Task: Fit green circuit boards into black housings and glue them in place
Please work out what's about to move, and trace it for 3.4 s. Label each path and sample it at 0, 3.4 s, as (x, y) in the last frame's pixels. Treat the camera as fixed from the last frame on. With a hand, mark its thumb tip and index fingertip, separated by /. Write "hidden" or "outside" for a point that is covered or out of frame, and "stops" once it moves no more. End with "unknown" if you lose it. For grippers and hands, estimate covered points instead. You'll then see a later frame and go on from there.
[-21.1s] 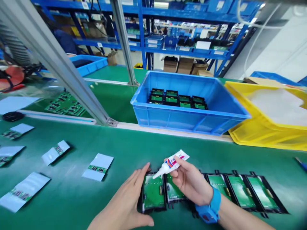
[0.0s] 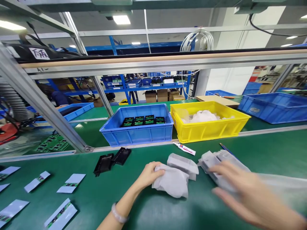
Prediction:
white wrapping bag: (184, 165) (176, 179)
bunch of empty white bags: (283, 190) (212, 208)
left hand: (166, 171)/(165, 170) (161, 181)/(170, 184)
right hand: (201, 209)/(191, 176) (208, 184)/(202, 176)

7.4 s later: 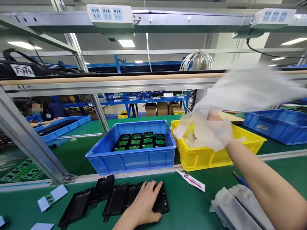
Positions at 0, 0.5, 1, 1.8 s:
empty black housing: hidden outside outside (136, 219)
left hand: (159, 220)/(163, 182) (149, 191)/(155, 170) outside/(136, 226) outside/(137, 192)

